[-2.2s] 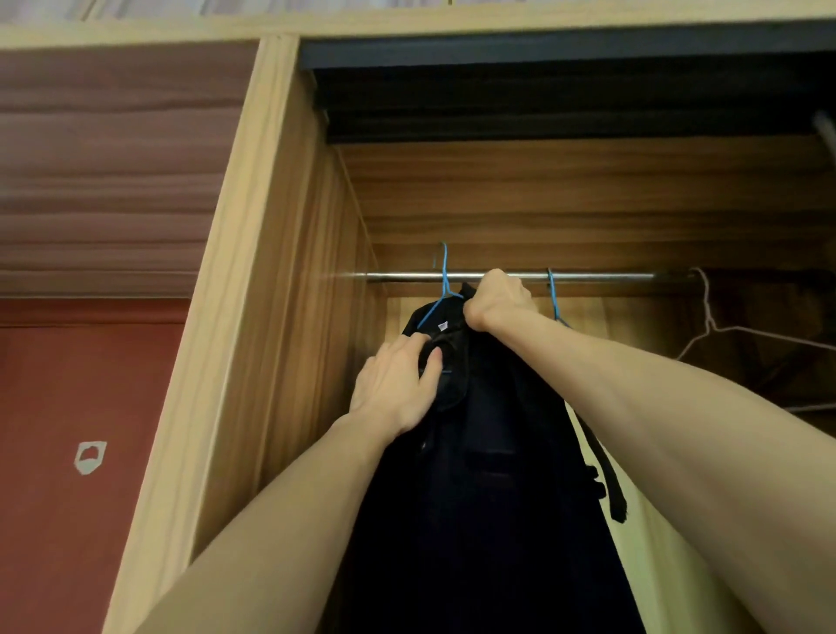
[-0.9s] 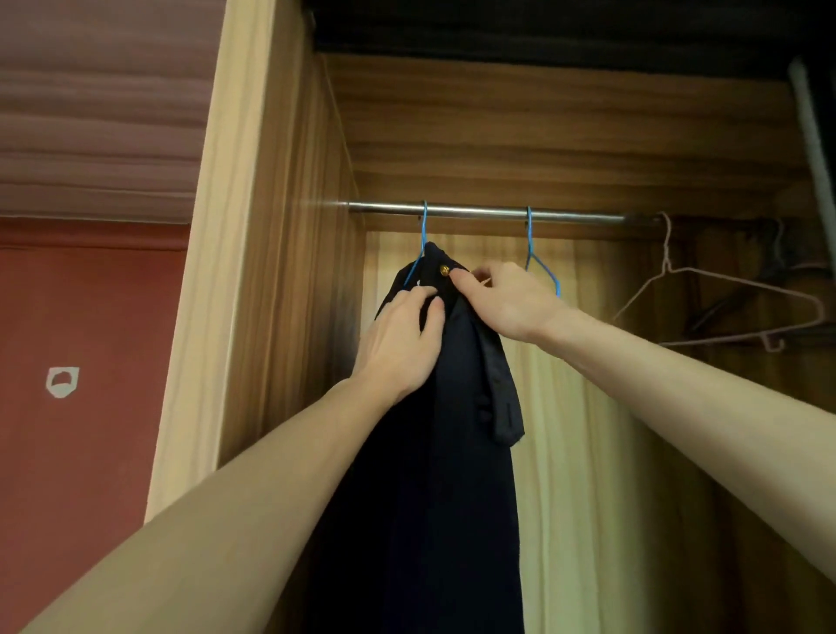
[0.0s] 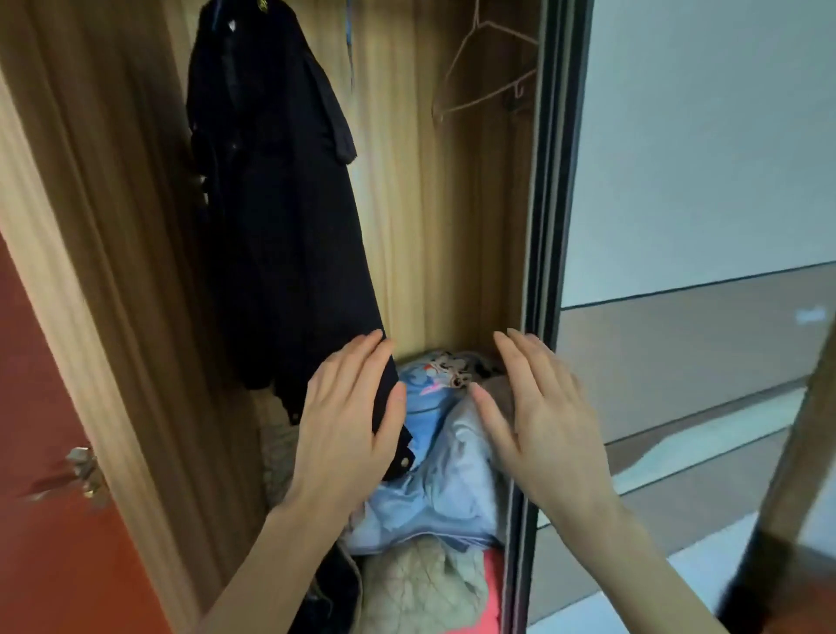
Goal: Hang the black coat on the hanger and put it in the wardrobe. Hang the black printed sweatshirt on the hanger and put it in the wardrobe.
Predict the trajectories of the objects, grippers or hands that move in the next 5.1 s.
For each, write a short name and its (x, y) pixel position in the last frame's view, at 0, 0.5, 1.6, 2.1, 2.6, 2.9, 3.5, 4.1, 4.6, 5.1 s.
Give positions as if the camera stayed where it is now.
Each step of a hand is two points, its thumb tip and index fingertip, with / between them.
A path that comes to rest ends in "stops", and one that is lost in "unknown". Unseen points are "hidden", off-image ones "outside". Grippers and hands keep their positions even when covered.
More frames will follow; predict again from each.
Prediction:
left hand: (394, 383)/(387, 343) (695, 544)/(677, 489) unknown
right hand: (480, 385)/(504, 342) (809, 604)/outside unknown

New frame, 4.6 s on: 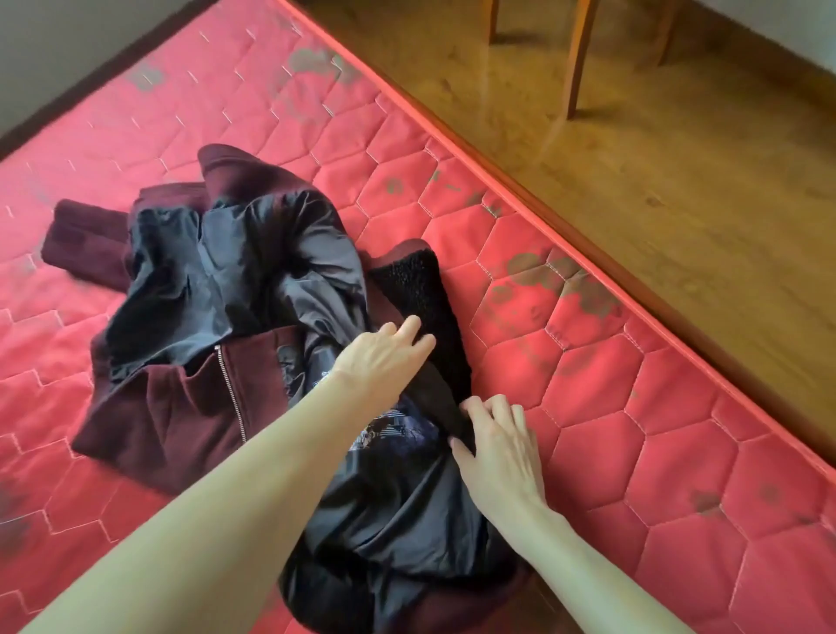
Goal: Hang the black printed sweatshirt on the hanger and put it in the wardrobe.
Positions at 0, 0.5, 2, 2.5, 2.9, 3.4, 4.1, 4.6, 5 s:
left hand: (386, 367)/(418, 337) (377, 386)/(392, 368) unknown
right hand: (453, 436)/(460, 415) (470, 443)/(494, 437) unknown

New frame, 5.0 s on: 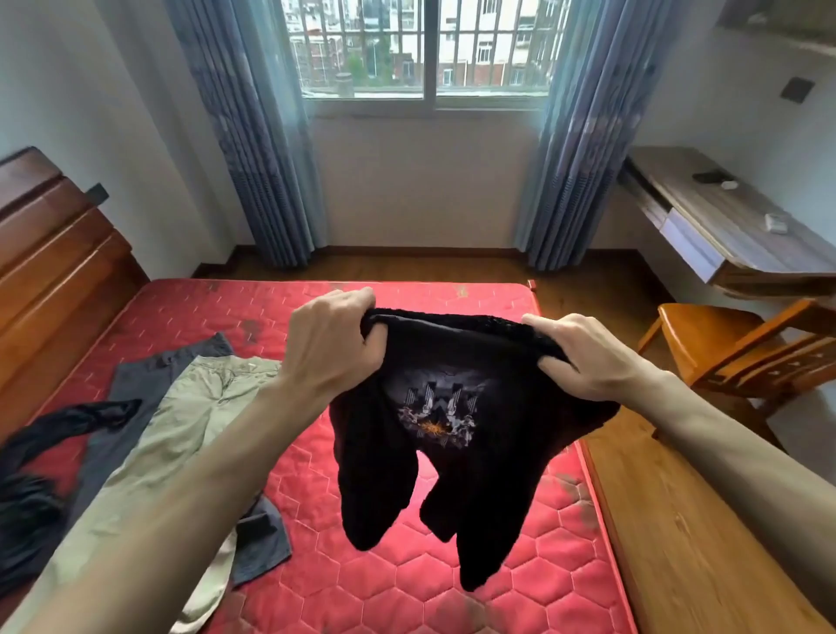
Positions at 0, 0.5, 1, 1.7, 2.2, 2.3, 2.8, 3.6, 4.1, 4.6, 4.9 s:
maroon and black jacket with printed lining: (451, 425) (415, 460) outside hidden hidden hidden hidden hidden hidden hidden hidden
left hand: (371, 321)/(360, 328) (277, 403)/(276, 413) outside unknown
right hand: (530, 354)/(520, 350) (427, 312)/(460, 314) (160, 471)/(225, 441) unknown

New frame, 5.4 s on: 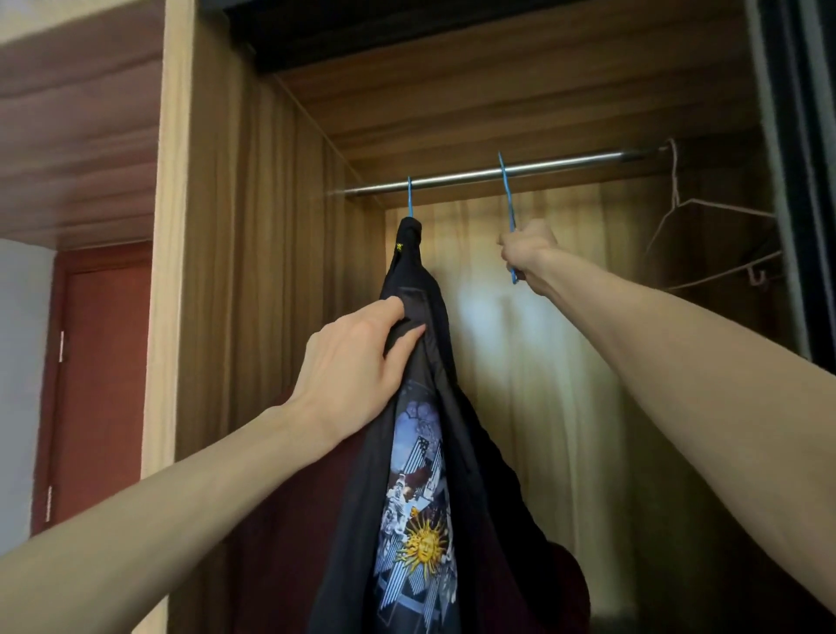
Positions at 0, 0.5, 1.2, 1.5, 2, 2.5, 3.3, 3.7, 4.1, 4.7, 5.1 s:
maroon and black jacket with printed lining: (418, 510) (453, 513) outside outside hidden hidden hidden hidden hidden hidden hidden
blue wire hanger: (512, 229) (511, 266) outside outside hidden hidden outside outside outside outside outside
left hand: (416, 324)/(401, 337) (425, 352)/(404, 369) (330, 405)/(297, 446) (265, 526)/(216, 578) outside outside outside outside unknown
right hand: (509, 247)/(504, 249) (494, 288)/(495, 297) (611, 477)/(581, 516) outside outside unknown

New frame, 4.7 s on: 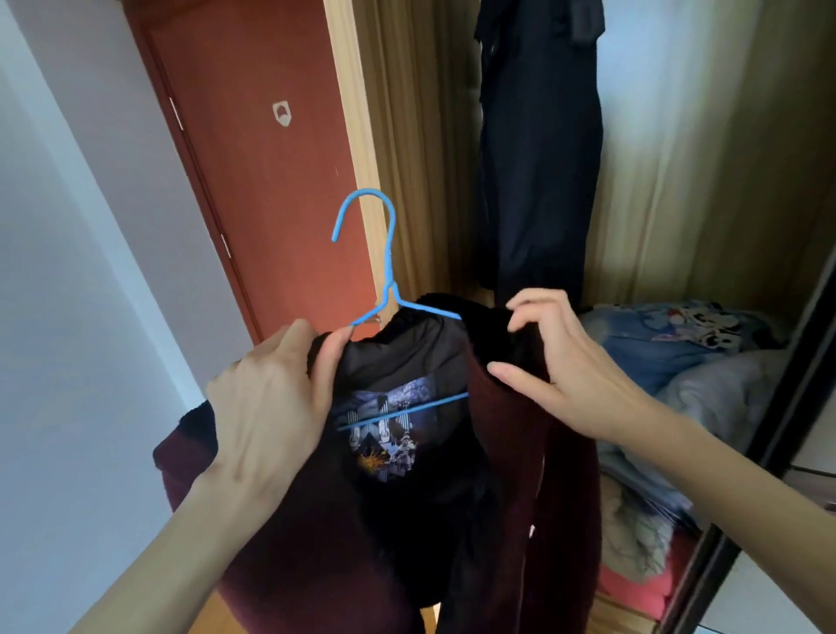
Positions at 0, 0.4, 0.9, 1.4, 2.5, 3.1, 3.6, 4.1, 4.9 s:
maroon and black jacket with printed lining: (398, 484) (402, 492) (436, 497) (452, 479) (470, 468) (592, 391) (667, 302) (728, 233) (788, 185)
blue wire hanger: (395, 333) (403, 364) (429, 347) (436, 316) (467, 327) (609, 247) (721, 146) (775, 55) outside
left hand: (337, 330)/(304, 364) (331, 380)/(303, 390) (359, 370)/(330, 378) (364, 317)/(335, 339) (361, 341)/(341, 369) (524, 254)/(484, 275) (628, 140)/(574, 167) (672, 63)/(648, 91) (739, 51)/(749, 27)
right hand: (495, 365)/(503, 326) (479, 368)/(522, 361) (504, 353)/(547, 355) (560, 327)/(551, 320) (539, 319)/(553, 313) (701, 248)/(697, 265) (785, 158)/(786, 181) outside outside

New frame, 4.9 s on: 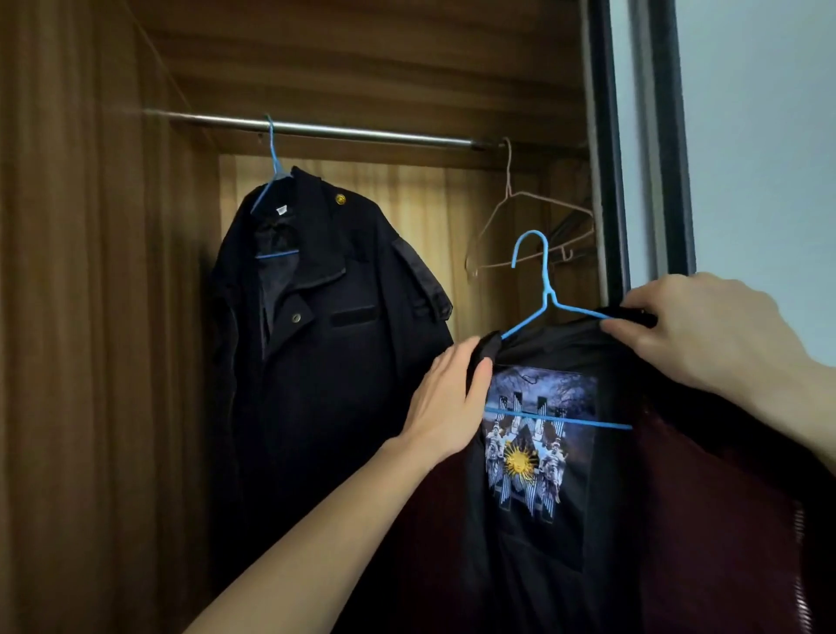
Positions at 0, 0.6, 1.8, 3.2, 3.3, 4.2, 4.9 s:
maroon and black jacket with printed lining: (575, 490) (591, 410) (501, 383) (441, 268) (436, 270) (424, 312) (401, 407)
blue wire hanger: (551, 327) (524, 253) (445, 234) (383, 160) (380, 162) (365, 187) (334, 216)
left hand: (485, 359)/(480, 336) (472, 279)/(473, 265) (405, 289)/(408, 267) (402, 201)/(388, 174) (399, 202)/(389, 177) (391, 243)/(387, 219) (433, 485)/(429, 427)
right hand: (599, 318)/(615, 316) (565, 223)/(581, 207) (490, 214)/(508, 199) (414, 151)/(424, 143) (409, 156)/(421, 147) (399, 206)/(422, 189) (512, 454)/(537, 392)

